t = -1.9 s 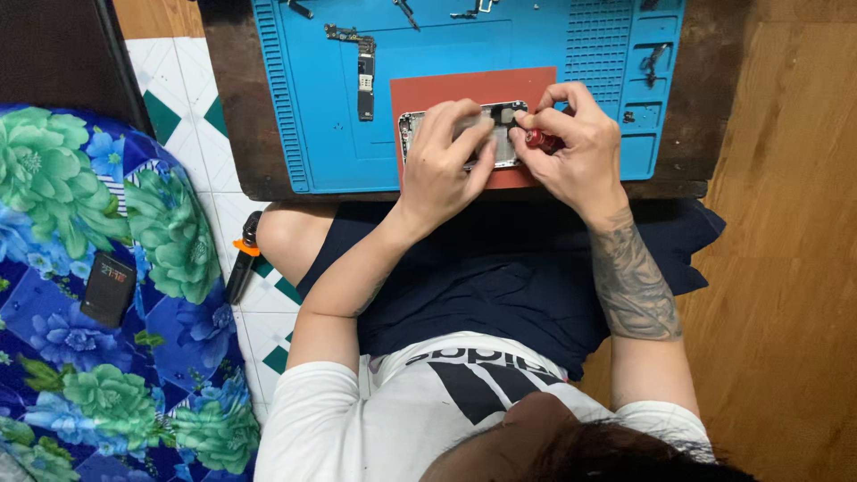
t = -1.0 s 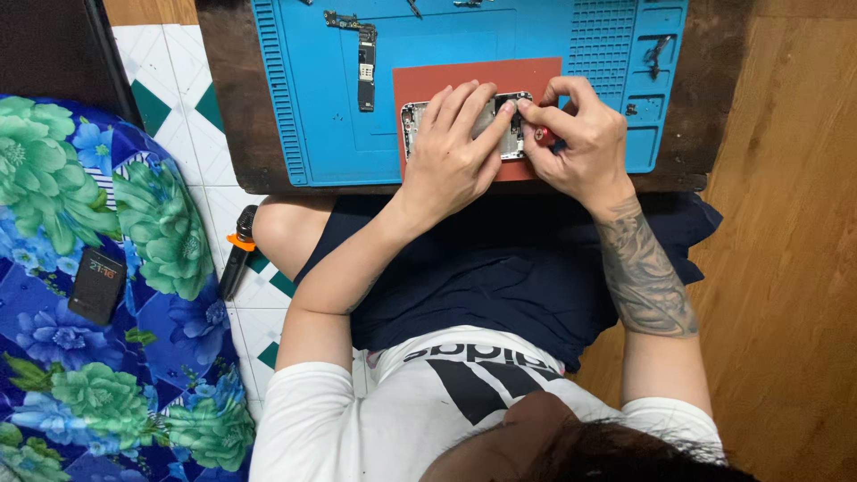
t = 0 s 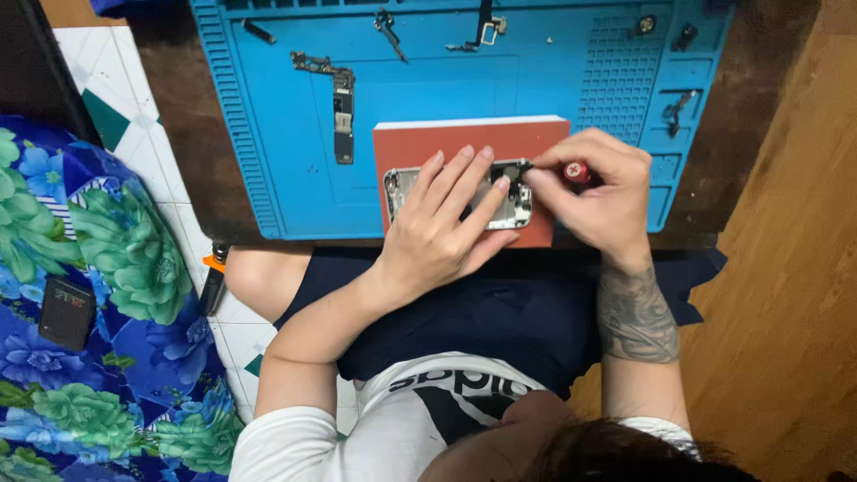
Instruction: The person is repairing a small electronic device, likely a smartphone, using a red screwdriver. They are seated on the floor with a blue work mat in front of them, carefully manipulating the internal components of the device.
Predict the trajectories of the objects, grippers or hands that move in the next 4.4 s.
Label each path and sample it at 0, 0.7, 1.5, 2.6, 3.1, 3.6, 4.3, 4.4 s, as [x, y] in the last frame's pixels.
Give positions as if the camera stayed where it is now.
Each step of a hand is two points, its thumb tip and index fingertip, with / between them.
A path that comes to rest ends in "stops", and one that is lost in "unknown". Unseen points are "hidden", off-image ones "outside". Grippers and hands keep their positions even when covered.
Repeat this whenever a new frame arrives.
left hand: [521, 234]/[512, 186] [515, 226]/[510, 184] [514, 223]/[508, 176] [513, 222]/[504, 178] [512, 219]/[505, 186] [511, 216]/[491, 179] [508, 222]/[496, 207] [510, 226]/[495, 207]
right hand: [526, 174]/[535, 170] [523, 168]/[543, 169] [533, 175]/[551, 170] [521, 172]/[550, 175] [518, 171]/[550, 175] [514, 173]/[553, 176] stops

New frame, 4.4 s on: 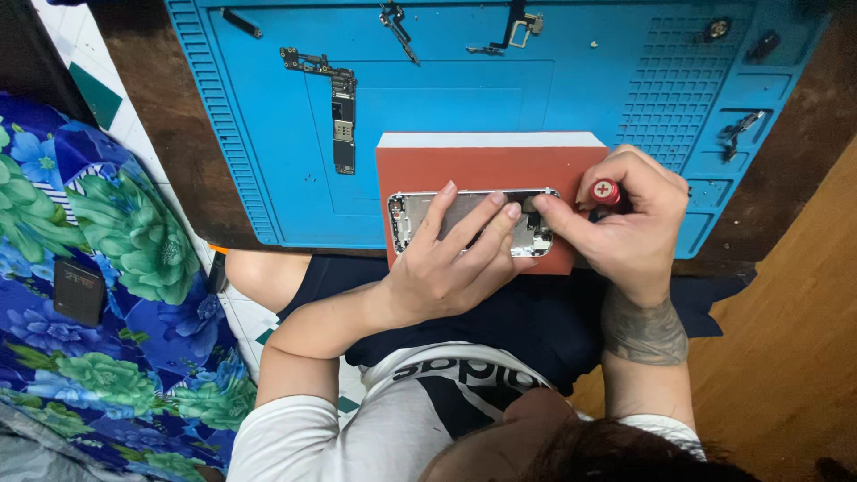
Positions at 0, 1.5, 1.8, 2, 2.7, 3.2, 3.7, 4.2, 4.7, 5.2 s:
red precision screwdriver: [605, 194] [731, 287] [452, 206] [297, 204] [250, 203] [246, 175] [708, 235] [639, 250] [630, 251] [632, 252]
left hand: [532, 264]/[516, 240] [562, 275]/[564, 234] [553, 247]/[569, 215] [541, 249]/[577, 221] [540, 250]/[567, 215] [537, 249]/[563, 217] [541, 270]/[556, 240] [533, 259]/[525, 241] stops
right hand: [538, 195]/[581, 207] [823, 297]/[824, 269] [438, 260]/[475, 204] [298, 225]/[287, 211] [263, 230]/[246, 218] [271, 200]/[257, 190] [728, 238]/[765, 203] [646, 260]/[670, 240] [629, 260]/[655, 242] [632, 261]/[655, 244]

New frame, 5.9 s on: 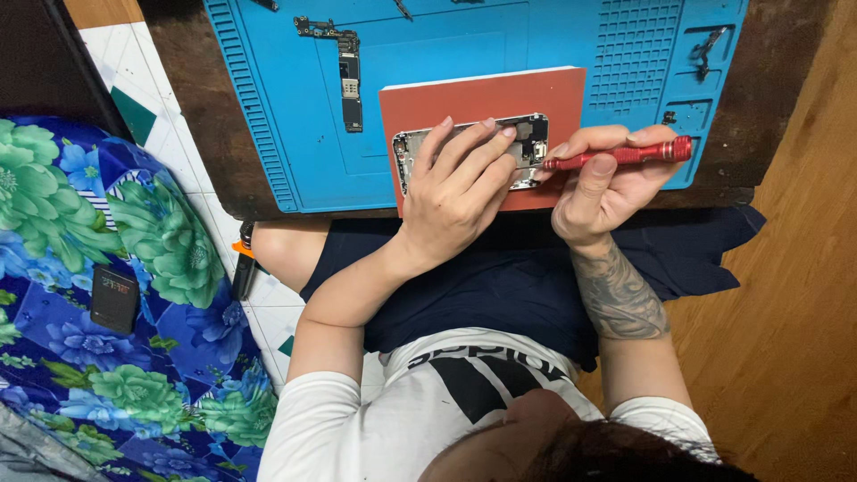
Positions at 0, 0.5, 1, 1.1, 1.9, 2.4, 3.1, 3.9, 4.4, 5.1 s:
red precision screwdriver: [613, 158] [637, 142] [617, 171] [616, 174] [605, 186] [585, 186] [555, 163] [556, 170] [685, 152] [314, 116]
left hand: [518, 172]/[513, 167] [530, 179]/[524, 146] [533, 179]/[521, 136] [533, 180]/[522, 135] [537, 181]/[527, 133] [541, 178]/[526, 131] [544, 175]/[531, 129] [539, 179]/[530, 133] [538, 185]/[530, 132] [533, 179]/[546, 125]
right hand: [612, 162]/[634, 146] [637, 147]/[671, 123] [600, 179]/[693, 191] [597, 195]/[702, 202] [568, 189]/[566, 167] [548, 191]/[550, 167] [543, 189]/[582, 180] [542, 177]/[582, 179] [669, 161]/[752, 136] [309, 141]/[305, 131]

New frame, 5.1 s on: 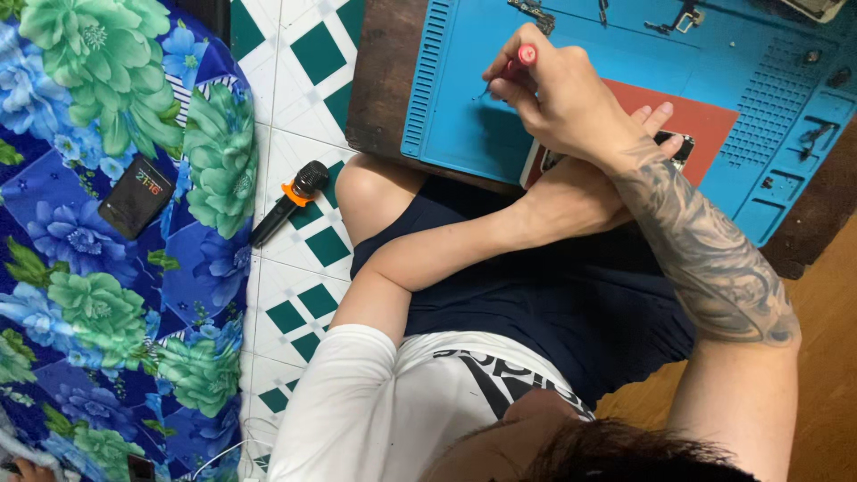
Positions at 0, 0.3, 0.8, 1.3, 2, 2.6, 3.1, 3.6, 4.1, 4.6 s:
red precision screwdriver: [516, 68] [691, 68] [767, 183] [759, 175] [760, 178] [788, 171] [776, 162] [775, 162] [768, 161] [775, 145]
left hand: [649, 196]/[684, 152] [646, 213]/[662, 161] [653, 194]/[655, 171] [652, 186]/[649, 179] [651, 184]/[644, 178] [667, 209]/[684, 150] stops
right hand: [496, 89]/[501, 78] [656, 75]/[676, 68] [761, 186]/[771, 183] [749, 178]/[757, 174] [743, 183]/[755, 177] [761, 169]/outside [745, 162]/[838, 169] [744, 165]/[839, 170] [723, 164]/[824, 172] [736, 157]/[827, 142]

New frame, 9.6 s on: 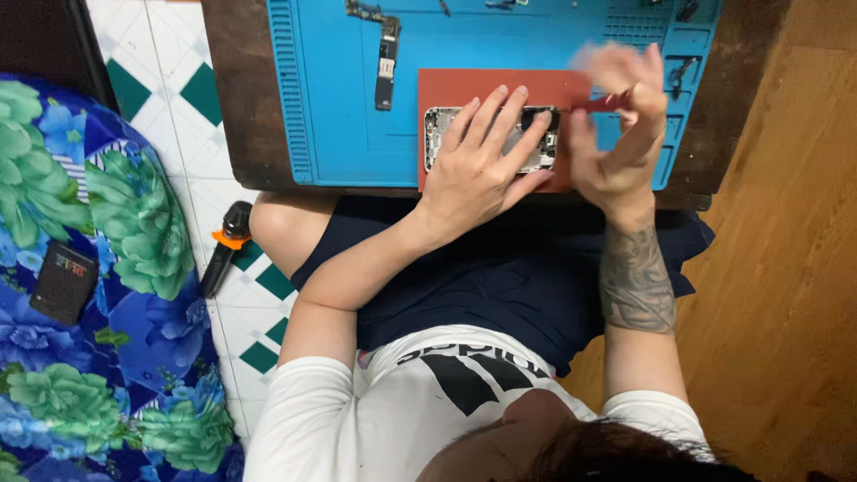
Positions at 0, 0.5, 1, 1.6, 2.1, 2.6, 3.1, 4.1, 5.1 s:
red precision screwdriver: [603, 104] [590, 97] [331, 88] [387, 30] [601, 148] [595, 148] [591, 149] [587, 157] [626, 119]
left hand: [551, 176]/[548, 118] [549, 176]/[534, 121] [537, 164]/[543, 113] [541, 168]/[537, 119] [519, 173]/[511, 157] [515, 168]/[515, 165] [512, 164]/[511, 163] [511, 162]/[508, 163] [546, 170]/[524, 137]
right hand: [572, 117]/[623, 98] [578, 112]/[625, 101] [324, 118]/[319, 98] [372, 62]/[389, 44] [612, 145]/[626, 140] [594, 146]/[615, 143] [582, 152]/[608, 144] [581, 163]/[604, 155] [600, 123]/[708, 106]

